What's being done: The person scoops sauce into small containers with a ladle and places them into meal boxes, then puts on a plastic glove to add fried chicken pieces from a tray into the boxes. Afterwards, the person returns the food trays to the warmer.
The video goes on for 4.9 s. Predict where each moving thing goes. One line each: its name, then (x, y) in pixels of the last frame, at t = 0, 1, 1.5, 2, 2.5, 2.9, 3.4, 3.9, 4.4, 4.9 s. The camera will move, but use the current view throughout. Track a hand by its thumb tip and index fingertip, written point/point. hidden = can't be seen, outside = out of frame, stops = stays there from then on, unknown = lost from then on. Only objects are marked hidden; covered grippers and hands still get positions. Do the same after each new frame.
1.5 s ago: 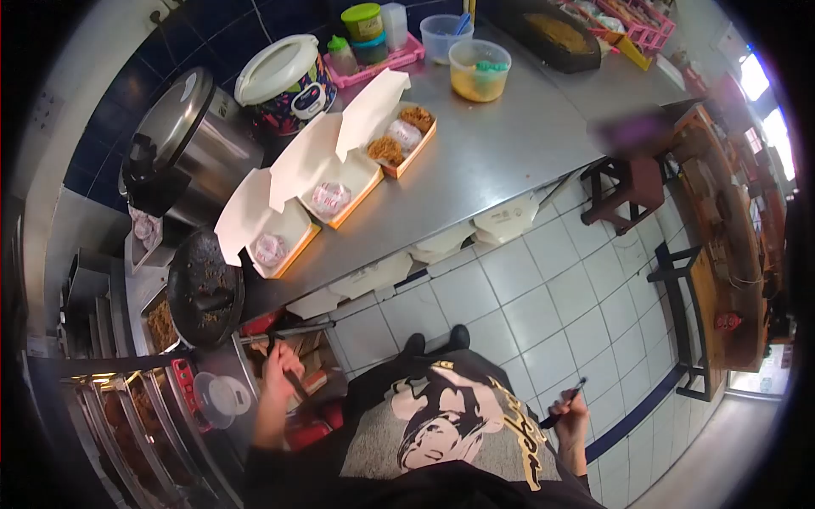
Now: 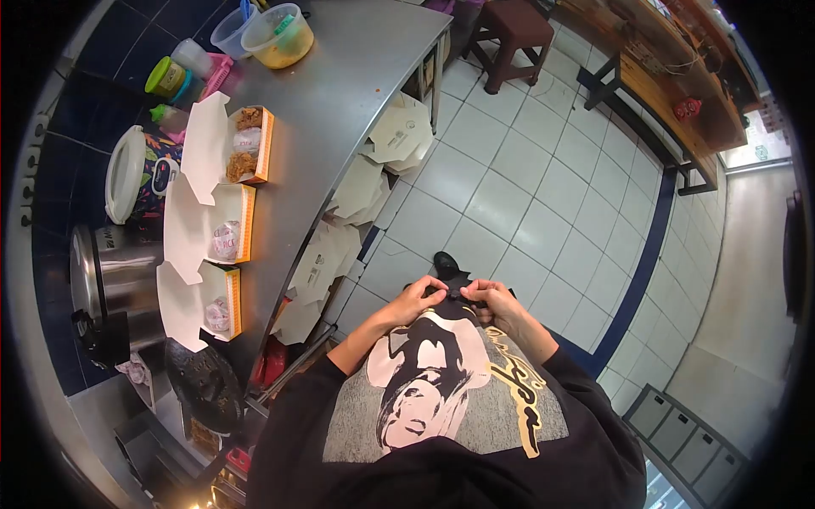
left hand: (444, 292)/(443, 291) (457, 307)/(456, 299) (460, 298)/(445, 281) (433, 307)/(442, 301) (433, 306)/(443, 290) (397, 316)/(405, 297) (299, 332)/(305, 326) (343, 348)/(342, 344) (348, 339)/(351, 348) (353, 388)/(367, 385)
right hand: (464, 288)/(472, 293) (470, 298)/(477, 302) (456, 299)/(459, 301) (440, 324)/(428, 317) (448, 332)/(426, 360) (475, 292)/(467, 276) (472, 276)/(467, 257) (570, 208)/(541, 206) (486, 253)/(482, 262) (550, 283)/(536, 294)

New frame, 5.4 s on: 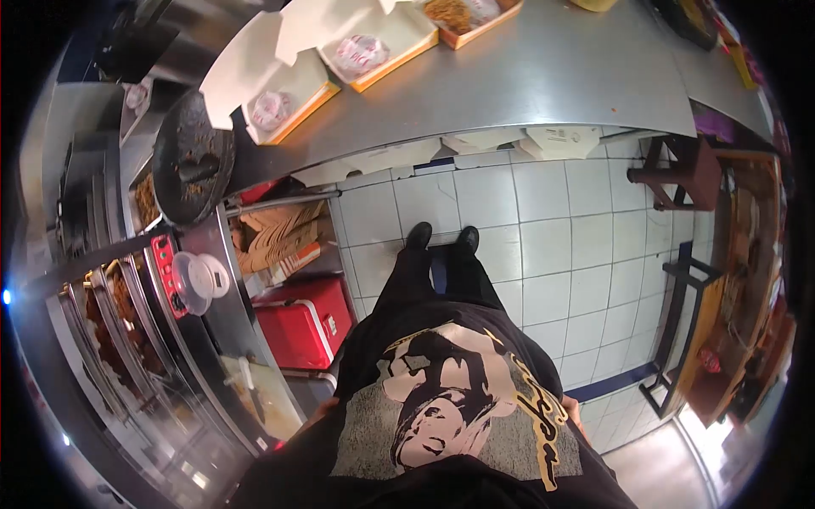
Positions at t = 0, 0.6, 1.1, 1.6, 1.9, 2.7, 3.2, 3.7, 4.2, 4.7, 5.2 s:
left hand: (340, 383)/(347, 383) (360, 408)/(367, 408) (343, 387)/(350, 384) (321, 391)/(315, 383) (313, 377)/(314, 369) (311, 344)/(312, 335) (351, 130)/(354, 127) (455, 81)/(447, 74) (453, 81)/(447, 74) (454, 86)/(448, 77) outside
right hand: (549, 408)/(547, 397) (542, 355)/(541, 347) (436, 280)/(435, 273) (334, 274)/(331, 269) (279, 286)/(280, 285) (344, 262)/(346, 256) outside unknown

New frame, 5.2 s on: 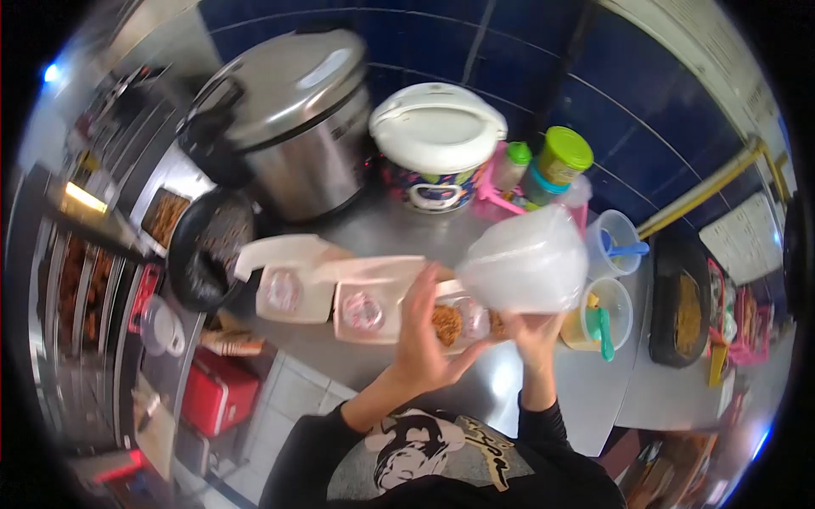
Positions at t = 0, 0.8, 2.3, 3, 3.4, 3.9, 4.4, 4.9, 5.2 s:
stack of clear plastic containers: (525, 263) (437, 333) (468, 320) (467, 311) (616, 184) (591, 175) (601, 176) hidden hidden
left hand: (479, 334)/(439, 281) (421, 368)/(391, 331) (405, 324)/(391, 295) (389, 374)/(378, 318) (307, 321)/(285, 296) (314, 311)/(299, 284) (310, 298)/(298, 282) (109, 419)/(105, 428) (83, 440)/(84, 450)
right hand: (498, 312)/(559, 259) (427, 371)/(453, 313) (452, 351)/(476, 312) (456, 352)/(475, 308) (598, 185)/(634, 191) (571, 178)/(605, 182) (588, 197)/(593, 183) (408, 226)/(382, 203) (102, 362)/(97, 356)

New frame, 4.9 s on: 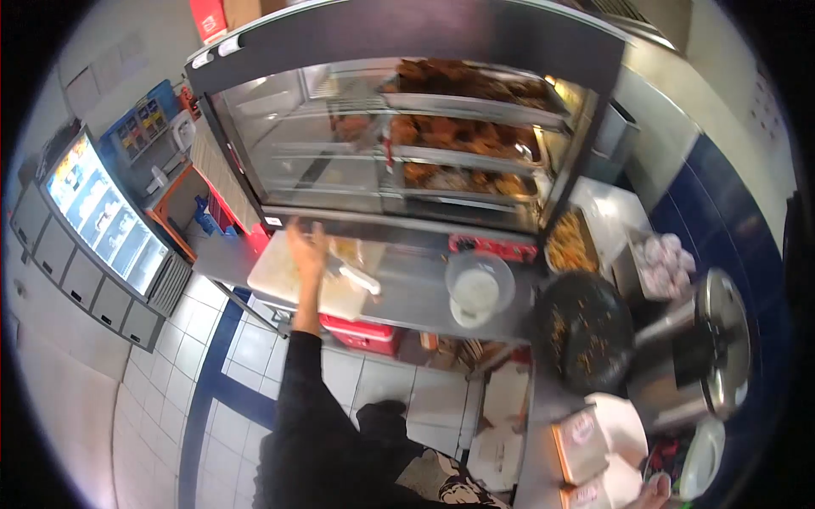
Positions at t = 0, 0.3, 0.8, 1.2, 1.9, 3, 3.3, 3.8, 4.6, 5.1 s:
sliding glass warmer door: (306, 140) (306, 140) (301, 140) (346, 138) (444, 150) (459, 146) stops
sliding glass warmer door: (325, 140) (325, 140) (325, 141) (357, 130) (474, 145) stops
steel tray of fried chicken: (570, 244) (570, 244) (570, 244) (570, 244) (573, 250) (604, 275) (589, 331) (593, 324) stops
left hand: (321, 227)/(301, 216) (251, 159)/(235, 158) (257, 153)/(233, 155) (275, 152)/(252, 150) (339, 157)/(321, 149) (299, 270)/(294, 283) (297, 272)/(295, 271) (335, 269)/(326, 274) (343, 303)/(339, 296) (305, 301)/(306, 288)
right hand: (660, 502)/(673, 484) (443, 242)/(447, 228) (352, 166)/(362, 135) (388, 172)/(394, 152) (602, 256)/(608, 255) (621, 317)/(623, 321) (599, 374)/(597, 378) (604, 364)/(622, 371) (332, 287)/(336, 274) (286, 288)/(286, 285)

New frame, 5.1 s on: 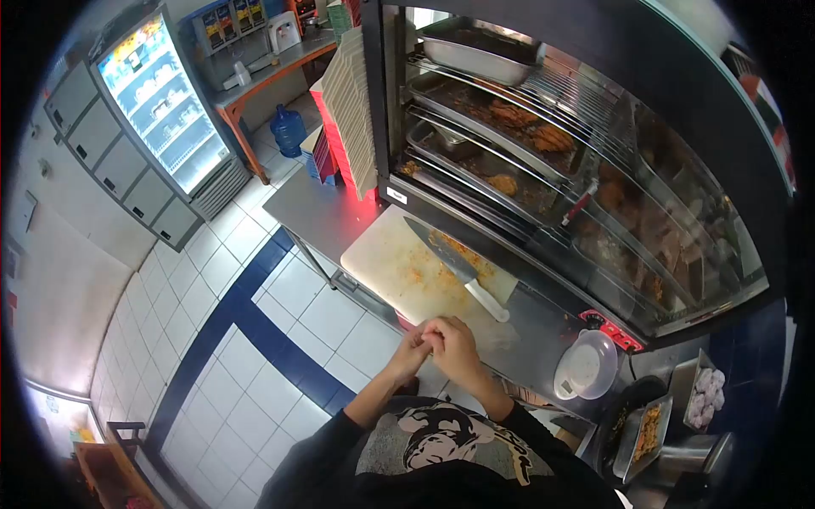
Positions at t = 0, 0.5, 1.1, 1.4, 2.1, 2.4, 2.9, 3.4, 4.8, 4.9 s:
small steel sauce pan: (446, 144) (446, 144) (446, 144) (446, 144) (446, 144) (446, 144) (446, 144) (439, 157) outside outside
steel pan lid: (447, 137) (447, 137) (447, 137) (447, 137) (447, 137) (447, 137) (447, 137) (444, 147) outside outside
left hand: (434, 339)/(438, 320) (403, 251)/(438, 253) (379, 218)/(417, 225) (344, 180)/(399, 201) (365, 156)/(402, 158) (390, 177)/(413, 189) (430, 157)/(425, 140) (426, 193)/(434, 184) outside outside
right hand: (431, 334)/(433, 332) (425, 294)/(424, 293) (401, 276)/(403, 272) (417, 206)/(449, 193) (373, 214)/(372, 203) (377, 214)/(375, 212) (401, 218)/(396, 215) (456, 146)/(457, 146) outside outside

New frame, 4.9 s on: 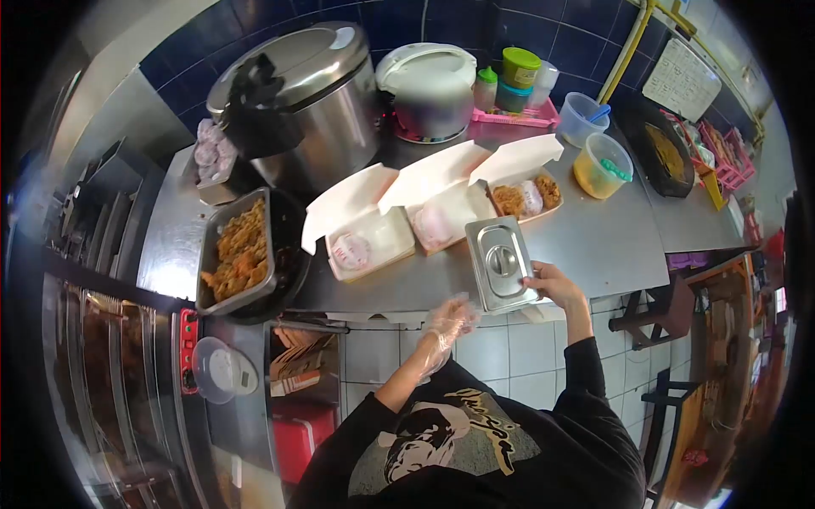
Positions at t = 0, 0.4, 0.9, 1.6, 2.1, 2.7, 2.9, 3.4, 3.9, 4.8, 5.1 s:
steel pan lid: (500, 262) (518, 255) (561, 259) stops
small black ladle: hidden hidden (506, 267) (514, 247) (522, 261) (519, 252) (520, 251) (522, 250) (525, 250) (528, 247) hidden
small fried chicken morsel: hidden hidden hidden hidden hidden hidden hidden hidden hidden (533, 210) (630, 188)
left hand: (467, 307)/(466, 299) (485, 280)/(485, 282) (493, 285)/(488, 278) (500, 282)/(495, 280) (497, 285)/(490, 281) (497, 255)/(494, 249) (495, 255)/(491, 248) (509, 266)/(505, 257) (503, 265)/(500, 259) (527, 214)/(529, 210) (595, 154)/(608, 165)
right hand: (523, 278)/(520, 267) (531, 255)/(534, 241) (546, 253)/(553, 245) (520, 251)/(518, 244) (535, 257)/(529, 256) (540, 263)/(534, 258) (541, 263)/(536, 258) (548, 259)/(541, 257) (550, 260)/(543, 257) (554, 263)/(548, 259) (555, 258)/(550, 251)

